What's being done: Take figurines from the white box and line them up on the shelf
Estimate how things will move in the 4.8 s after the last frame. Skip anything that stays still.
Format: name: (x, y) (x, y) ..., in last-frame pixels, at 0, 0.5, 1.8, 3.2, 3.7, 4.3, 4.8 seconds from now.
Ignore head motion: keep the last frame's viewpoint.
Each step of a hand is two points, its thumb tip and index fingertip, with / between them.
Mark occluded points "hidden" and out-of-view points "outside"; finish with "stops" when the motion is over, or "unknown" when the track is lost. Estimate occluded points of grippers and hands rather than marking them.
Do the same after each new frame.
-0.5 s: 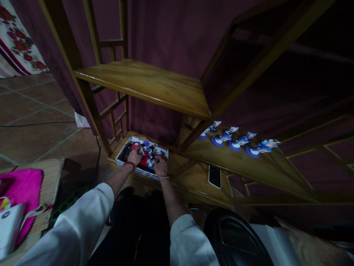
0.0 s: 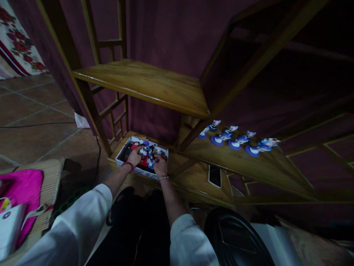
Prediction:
left hand: (142, 157)/(144, 148) (144, 159)/(147, 151) (147, 161)/(149, 157) (146, 160)/(149, 156) (145, 159)/(148, 154) (142, 159)/(146, 157) unknown
right hand: (158, 160)/(154, 156) (149, 160)/(151, 151) (156, 159)/(155, 153) stops

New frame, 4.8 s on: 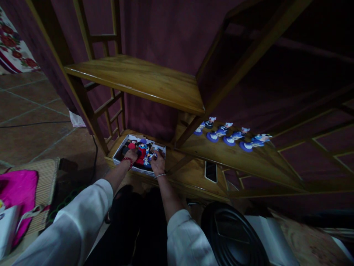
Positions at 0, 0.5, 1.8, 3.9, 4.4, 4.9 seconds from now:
right hand: (155, 157)/(153, 151) (155, 156)/(153, 151) (153, 157)/(152, 152) (152, 158)/(152, 153) (151, 160)/(149, 154) (150, 164)/(147, 158)

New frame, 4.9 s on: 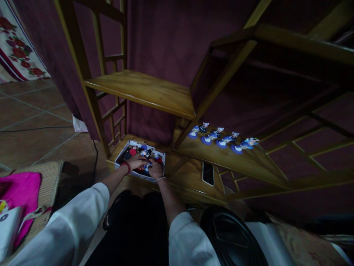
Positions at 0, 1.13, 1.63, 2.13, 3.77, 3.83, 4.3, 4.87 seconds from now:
blue and white figurine with round blue base: (148, 166) (148, 166) (145, 166) (148, 162) (147, 175) (147, 176) (146, 186) (144, 204)
left hand: (149, 163)/(149, 161) (143, 167)/(146, 163) unknown
right hand: (150, 166)/(147, 160) (151, 170)/(151, 165) (148, 169)/(147, 165) (152, 166)/(151, 161) (152, 176)/(154, 169) (153, 177)/(154, 170) (152, 185)/(154, 173) (149, 201)/(152, 188)

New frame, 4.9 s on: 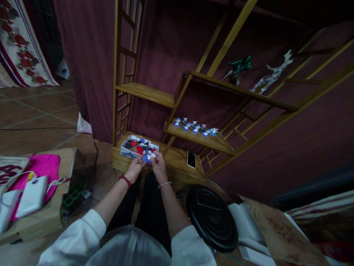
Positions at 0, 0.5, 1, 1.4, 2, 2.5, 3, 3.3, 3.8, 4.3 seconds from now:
blue and white figurine with round blue base: (149, 157) (148, 159) (148, 159) (149, 159) (148, 157) (149, 154) (146, 151) (145, 153) stops
left hand: (148, 163)/(148, 155) (146, 164)/(146, 158) (148, 164)/(147, 159) (149, 164)/(148, 159) (147, 163)/(146, 158) (147, 159)/(146, 158) (141, 153)/(141, 154) (141, 155)/(141, 155) (142, 156)/(143, 155) (142, 159)/(144, 156)
right hand: (151, 158)/(153, 152) (150, 160)/(152, 155) (151, 160)/(153, 156) (152, 161)/(153, 156) (150, 160)/(151, 155) (150, 157)/(151, 153) (145, 152)/(147, 147) (144, 153)/(145, 148) (145, 154)/(147, 149) (147, 156)/(148, 151)

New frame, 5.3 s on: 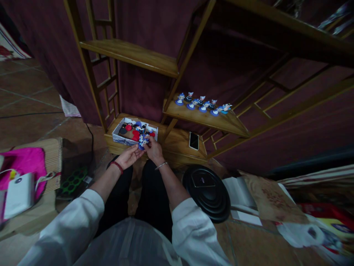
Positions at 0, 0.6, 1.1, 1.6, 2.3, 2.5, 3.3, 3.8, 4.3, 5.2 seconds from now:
right hand: (145, 145)/(144, 138) (146, 145)/(144, 139) (144, 145)/(141, 139) (144, 145)/(141, 138) (144, 145)/(140, 140) (144, 145)/(140, 141) (143, 145)/(141, 140) (144, 143)/(142, 138) (141, 143)/(139, 137) (139, 144)/(136, 140)

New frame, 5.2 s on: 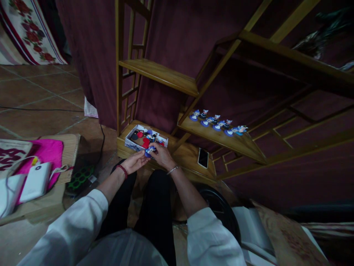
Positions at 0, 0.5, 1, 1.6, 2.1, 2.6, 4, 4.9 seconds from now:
blue and white figurine with round blue base: (150, 151) (149, 151) (148, 151) (146, 149) (146, 149) (147, 150) (148, 150) (160, 144)
left hand: (145, 152)/(147, 152) (145, 152)/(147, 152) (144, 153)/(145, 151) (141, 153)/(142, 148) (142, 152)/(143, 148) (144, 153)/(145, 149) (144, 154)/(145, 149) (157, 148)/(158, 147)
right hand: (151, 152)/(148, 148) (150, 152)/(147, 148) (148, 151)/(146, 147) (145, 150)/(146, 148) (146, 149)/(144, 143) (147, 150)/(147, 147) (148, 151)/(148, 144) (163, 145)/(159, 139)

